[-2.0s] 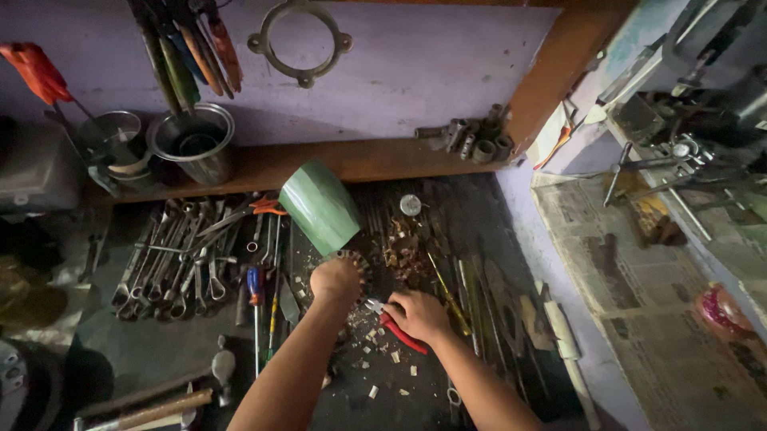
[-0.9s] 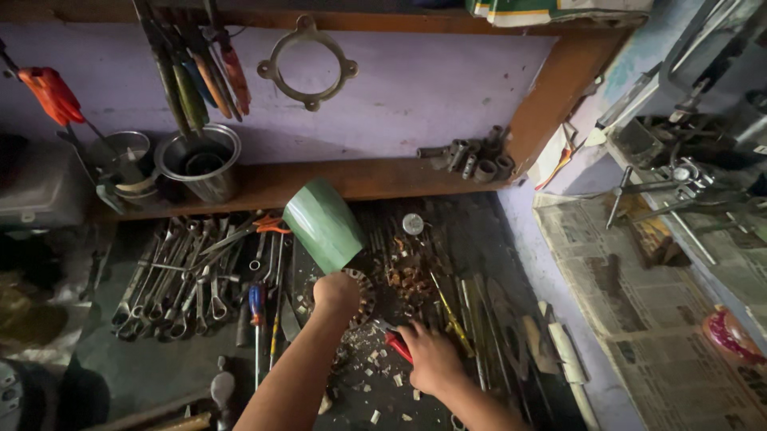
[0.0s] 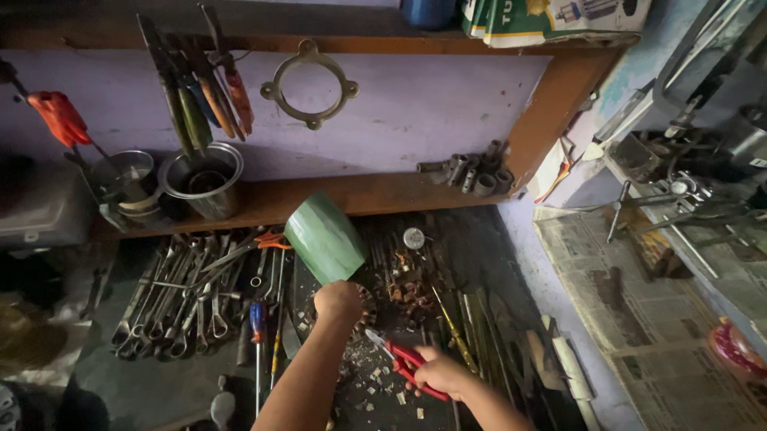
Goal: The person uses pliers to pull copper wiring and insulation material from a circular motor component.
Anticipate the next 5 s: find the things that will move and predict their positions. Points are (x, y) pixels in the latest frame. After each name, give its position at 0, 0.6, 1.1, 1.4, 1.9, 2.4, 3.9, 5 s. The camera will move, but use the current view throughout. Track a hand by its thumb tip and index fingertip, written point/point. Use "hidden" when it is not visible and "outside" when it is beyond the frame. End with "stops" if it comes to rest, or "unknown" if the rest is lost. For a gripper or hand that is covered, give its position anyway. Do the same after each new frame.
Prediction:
red-handled pliers: (398, 356) (393, 344) (412, 311) (412, 316) (419, 319) (394, 338) (388, 345) (386, 336)
right hand: (416, 382)/(396, 363) (413, 372)/(400, 361) (394, 335)/(407, 331) (398, 331)/(404, 320) (407, 342)/(406, 327) (400, 366)/(380, 348) (406, 371)/(392, 369) (399, 358)/(405, 349)

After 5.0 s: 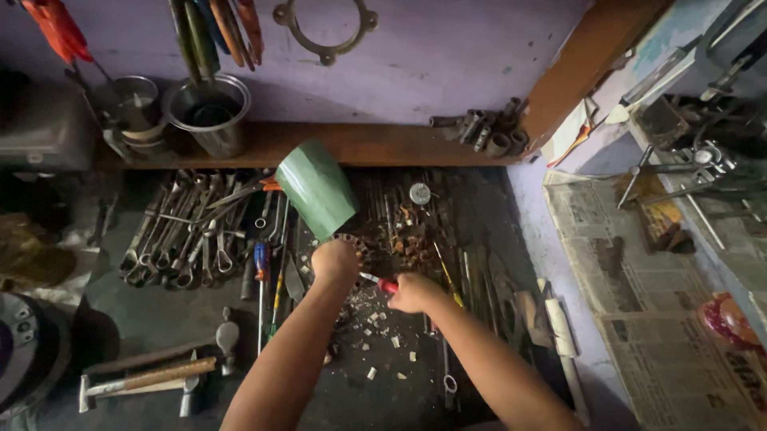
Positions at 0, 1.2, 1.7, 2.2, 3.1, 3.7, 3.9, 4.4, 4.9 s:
red-handled pliers: (385, 284) (385, 292) (384, 292) (385, 291) (381, 289) (384, 291) (385, 293) (387, 295) (405, 283)
right hand: (396, 305)/(402, 297) (387, 316)/(406, 301) (388, 310)/(405, 294) (395, 306)/(399, 287) (399, 306)/(385, 303) (382, 316)/(407, 308) (384, 317)/(409, 310) (397, 309)/(406, 288) (423, 297)/(422, 277)

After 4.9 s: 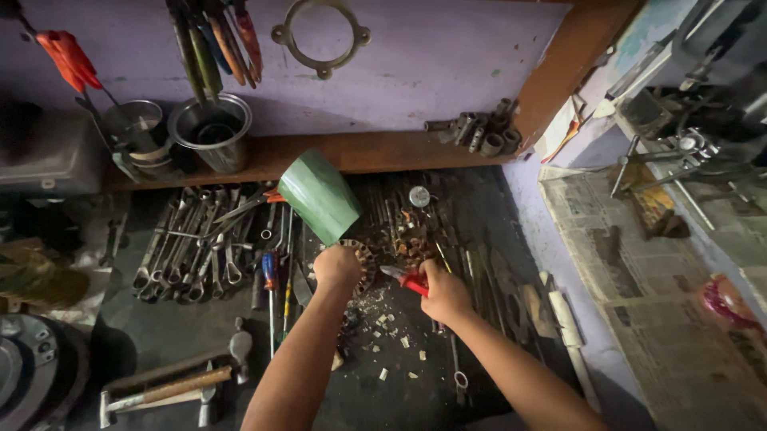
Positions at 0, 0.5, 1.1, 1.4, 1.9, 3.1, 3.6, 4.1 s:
red-handled pliers: (409, 280) (391, 289) (390, 288) (390, 287) (391, 289) (390, 289) (393, 285) (398, 287)
right hand: (427, 293)/(424, 274) (410, 303)/(401, 302) (407, 304)/(396, 302) (403, 298)/(400, 295) (396, 314)/(412, 300) (410, 300)/(408, 279) (415, 294)/(411, 272) (417, 303)/(407, 284)

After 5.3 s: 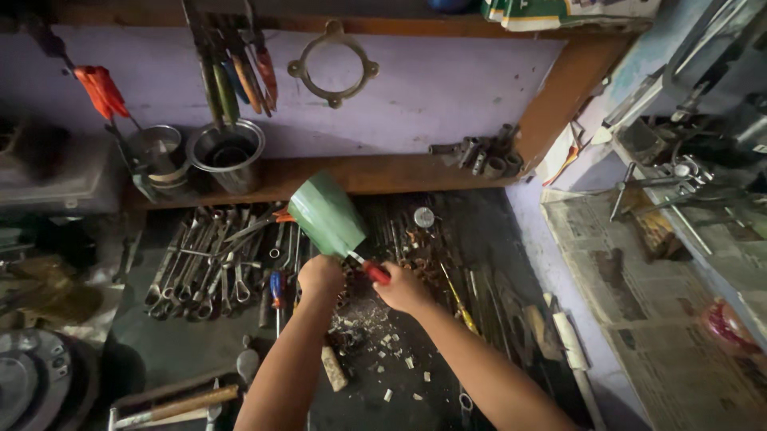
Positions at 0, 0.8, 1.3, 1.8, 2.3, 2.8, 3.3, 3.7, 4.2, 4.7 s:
red-handled pliers: (373, 269) (392, 279) (389, 287) (386, 282) stops
left hand: (334, 267)/(333, 270) (350, 260)/(340, 259) (347, 262)/(336, 262) (346, 260)/(339, 262) (342, 267)/(337, 268) (347, 264)/(337, 265) (348, 270)/(338, 265) (342, 263)/(339, 267) (351, 264)/(341, 267) (342, 264)/(341, 267)
right hand: (377, 286)/(384, 269) (407, 291)/(406, 275) (411, 295)/(397, 299) (411, 290)/(394, 293) (401, 292)/(396, 290) (404, 292)/(393, 295) (400, 286)/(396, 281) (386, 299)/(408, 282) (390, 298)/(404, 269) (392, 295)/(407, 275)

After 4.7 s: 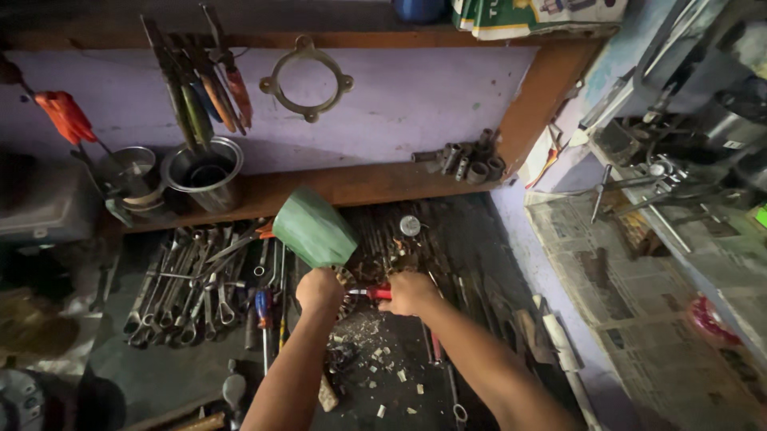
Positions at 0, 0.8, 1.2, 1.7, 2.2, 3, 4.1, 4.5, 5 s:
red-handled pliers: (376, 293) (394, 291) (379, 282) (372, 289) (365, 291) (369, 292) (378, 291) stops
left hand: (331, 280)/(330, 282) (326, 284)/(325, 283) (326, 285)/(326, 283) (326, 287)/(324, 286) (331, 291)/(327, 286) (328, 289)/(326, 288) (345, 287)/(328, 289) (338, 283)/(330, 284) (337, 286)/(332, 292)
right hand: (382, 308)/(396, 287) (415, 297)/(410, 288) (398, 290)/(395, 286) (395, 295)/(395, 289) (392, 299)/(390, 295) (389, 301)/(391, 291) (395, 301)/(389, 289) (399, 300)/(391, 287) (394, 302)/(381, 304)

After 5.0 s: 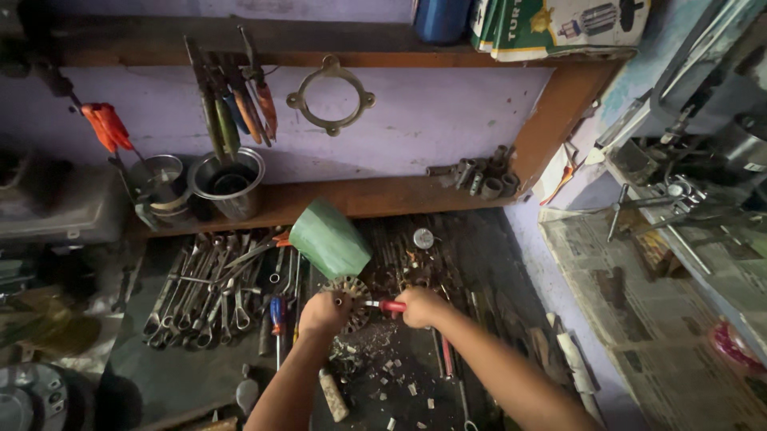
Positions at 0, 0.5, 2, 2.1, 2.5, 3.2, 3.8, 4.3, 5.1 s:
left hand: (351, 297)/(345, 303) (350, 295)/(345, 298) (353, 297)/(347, 300) (352, 294)/(345, 299) (357, 296)/(346, 298) (358, 297)/(350, 301) (356, 297)/(345, 303) (353, 298)/(339, 278) (352, 296)/(344, 273)
right hand: (407, 314)/(393, 316) (399, 311)/(399, 304) (408, 310)/(405, 294) (410, 312)/(407, 296) (405, 316)/(401, 309) (403, 307)/(400, 297) (396, 314)/(399, 307) (380, 306)/(398, 306) (390, 311)/(398, 306)

